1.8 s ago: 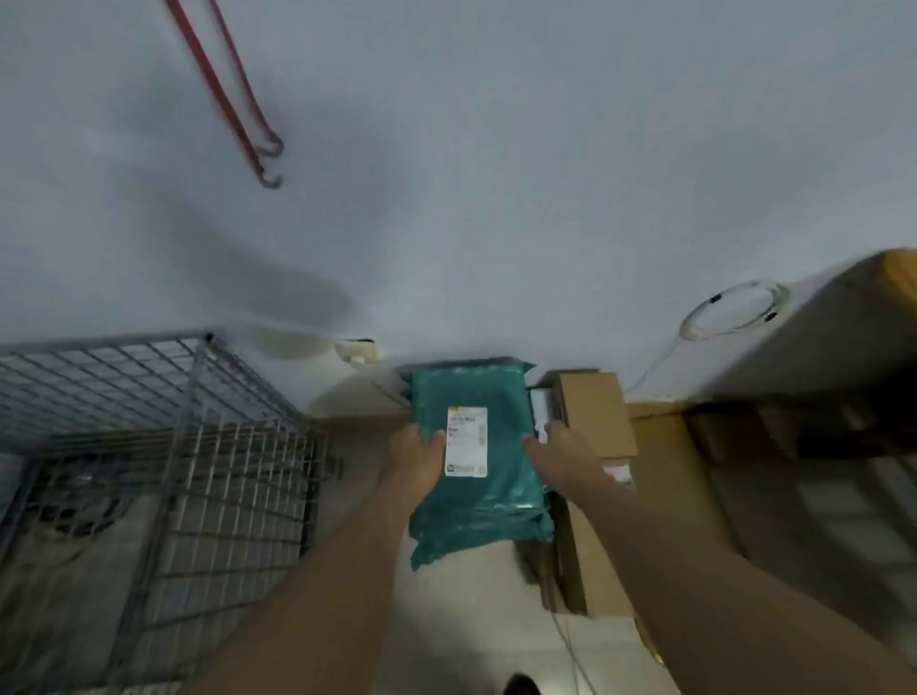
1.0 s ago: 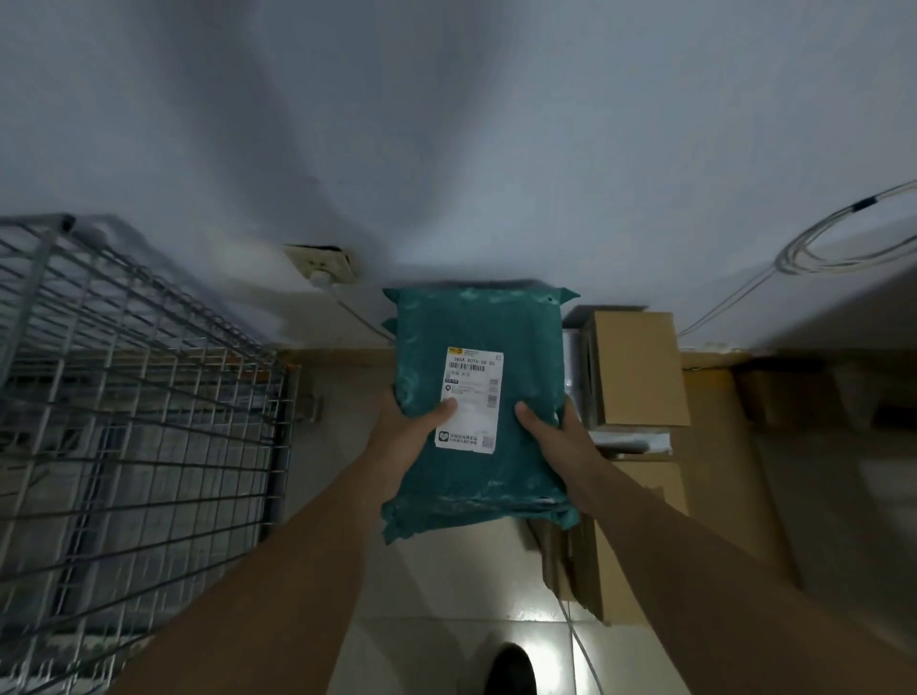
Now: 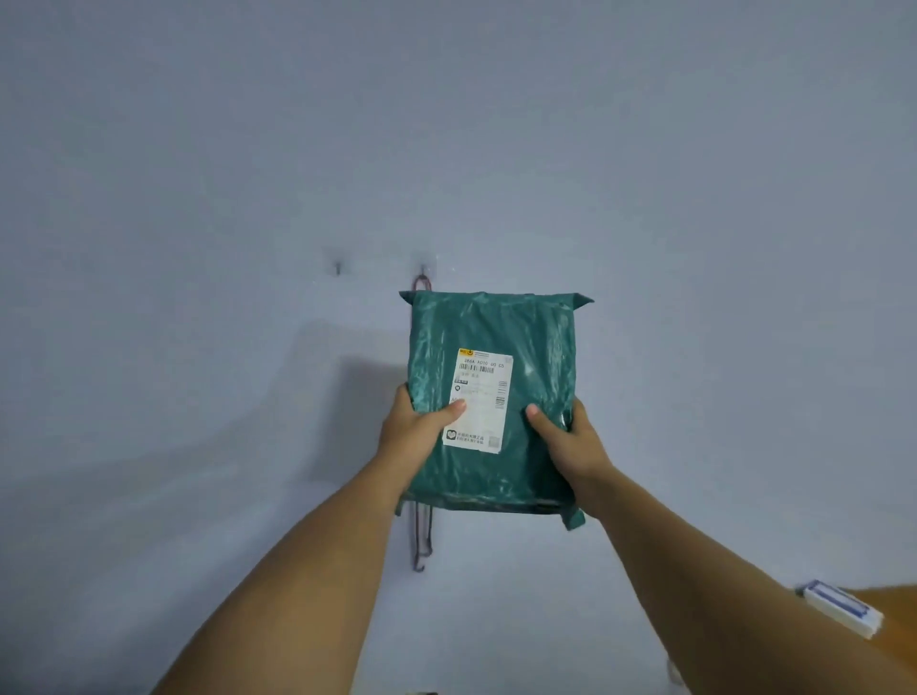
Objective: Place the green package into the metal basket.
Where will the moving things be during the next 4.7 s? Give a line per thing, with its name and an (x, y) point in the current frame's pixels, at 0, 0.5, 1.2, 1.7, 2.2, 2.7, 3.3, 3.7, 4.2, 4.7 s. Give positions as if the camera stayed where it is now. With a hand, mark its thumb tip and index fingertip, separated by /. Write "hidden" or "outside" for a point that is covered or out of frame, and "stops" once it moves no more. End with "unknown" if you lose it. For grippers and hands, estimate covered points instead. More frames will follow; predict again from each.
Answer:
green package with white label: (491, 400) (211, 378) (9, 686) outside outside outside outside stops
left hand: (466, 406)/(439, 390) (170, 389)/(144, 368) outside outside outside outside (17, 662)/(31, 649) (86, 431)/(106, 410) (402, 353)/(409, 327) (571, 330)/(563, 311)
right hand: (526, 408)/(550, 394) (251, 390)/(295, 375) outside/(82, 679) outside outside outside (69, 652)/(102, 627) (103, 431)/(149, 404) (412, 345)/(452, 316) (623, 333)/(645, 311)

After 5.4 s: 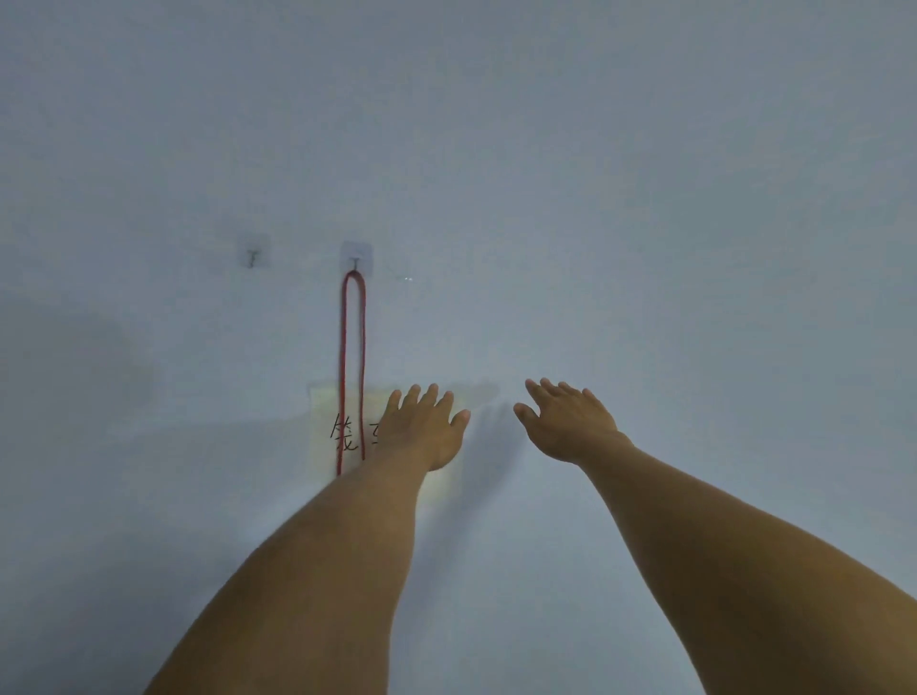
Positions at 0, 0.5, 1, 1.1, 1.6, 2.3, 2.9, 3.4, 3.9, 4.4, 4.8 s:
plain green package: outside outside outside outside outside outside (560, 562) (79, 307) outside outside outside
left hand: (463, 408)/(448, 388) (486, 653)/(465, 641) outside outside outside outside (533, 564)/(490, 508) outside outside outside outside
right hand: (520, 402)/(531, 377) (549, 660)/(558, 656) outside outside outside outside (610, 559)/(623, 515) (146, 301)/(260, 271) outside outside outside

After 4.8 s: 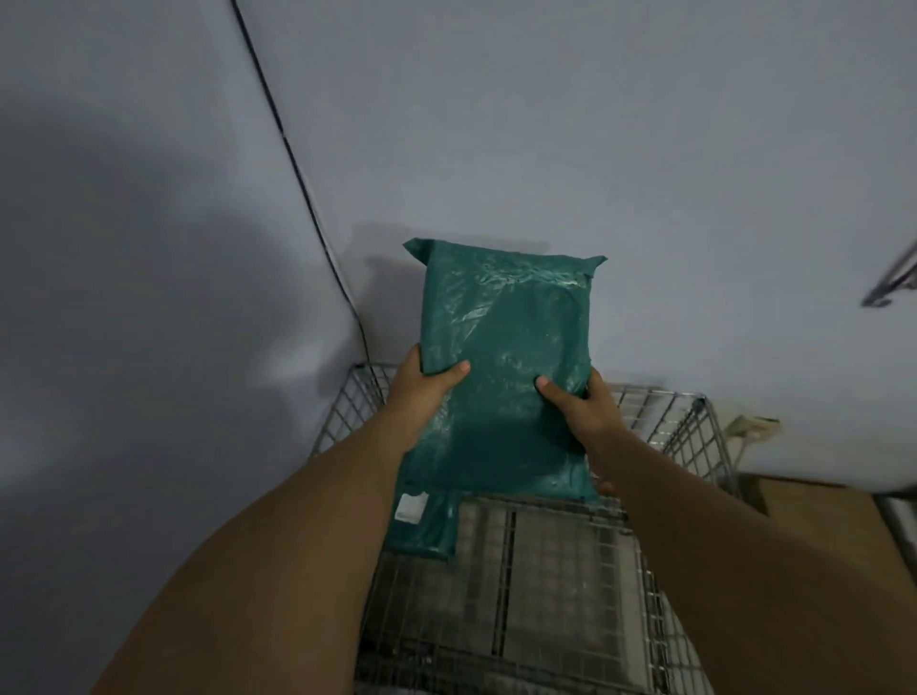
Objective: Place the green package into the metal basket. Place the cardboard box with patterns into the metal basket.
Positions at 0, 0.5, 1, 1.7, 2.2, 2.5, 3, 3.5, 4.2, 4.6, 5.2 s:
plain green package: (503, 371) (496, 537) (495, 516) (499, 504) stops
left hand: (472, 364)/(454, 343) (472, 527)/(462, 516) (484, 531)/(470, 502) (483, 491)/(474, 477) (498, 291)/(478, 270) outside unknown
right hand: (536, 377)/(560, 366) (517, 548)/(532, 534) (511, 539)/(522, 515) (509, 507)/(516, 493) (539, 290)/(549, 269) outside unknown

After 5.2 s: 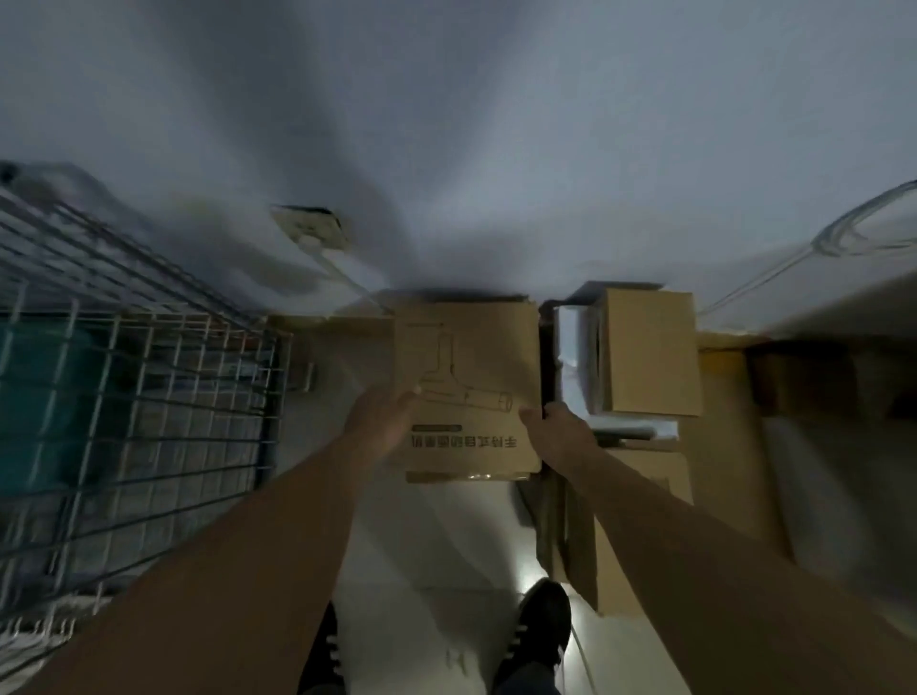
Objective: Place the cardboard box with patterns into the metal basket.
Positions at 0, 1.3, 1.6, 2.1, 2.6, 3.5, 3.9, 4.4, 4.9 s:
cardboard box with printed drawing: (467, 387) (488, 423) hidden hidden hidden hidden hidden outside (104, 436)
left hand: (435, 378)/(411, 407) (439, 436)/(400, 388) unknown
right hand: (521, 406)/(541, 414) (567, 448)/(599, 412) unknown

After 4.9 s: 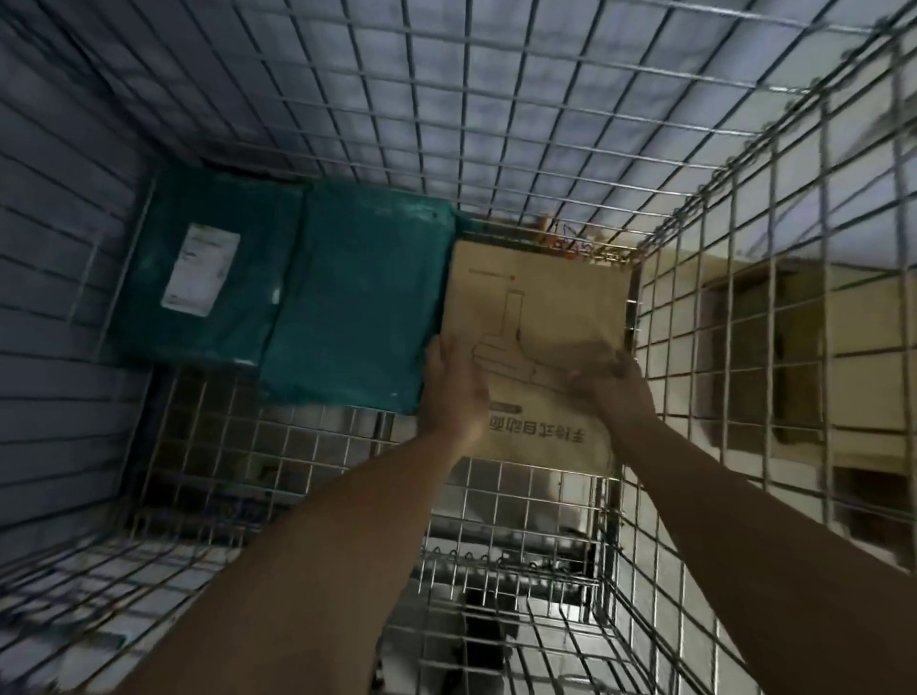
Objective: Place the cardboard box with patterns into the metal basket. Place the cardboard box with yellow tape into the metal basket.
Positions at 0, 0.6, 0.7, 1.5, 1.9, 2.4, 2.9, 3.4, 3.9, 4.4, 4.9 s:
cardboard box with printed drawing: (533, 353) (525, 328) (525, 318) (514, 313) stops
left hand: (484, 384)/(460, 330) (465, 422)/(531, 357) (471, 408)/(533, 343) unknown
right hand: (566, 378)/(598, 352) (552, 440)/(551, 359) (553, 425)/(552, 345) unknown

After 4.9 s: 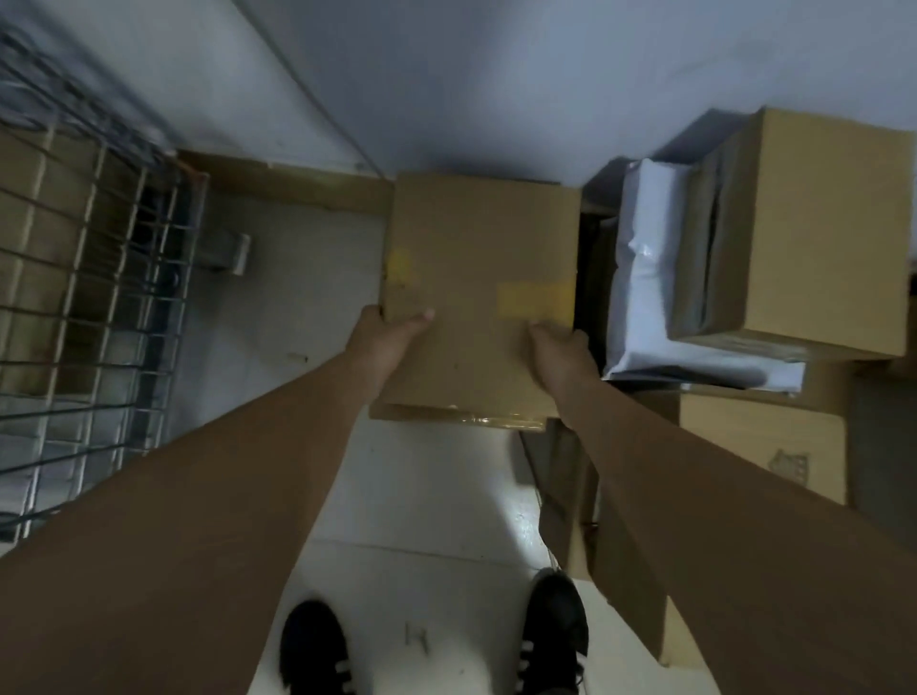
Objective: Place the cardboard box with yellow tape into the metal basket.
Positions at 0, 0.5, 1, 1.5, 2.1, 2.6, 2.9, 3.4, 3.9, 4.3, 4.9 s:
cardboard box with yellow tape: (479, 294) (467, 283) outside hidden hidden hidden hidden hidden outside outside outside
left hand: (437, 307)/(403, 313) (412, 310)/(370, 295) unknown
right hand: (534, 320)/(570, 334) (526, 307)/(568, 312) unknown

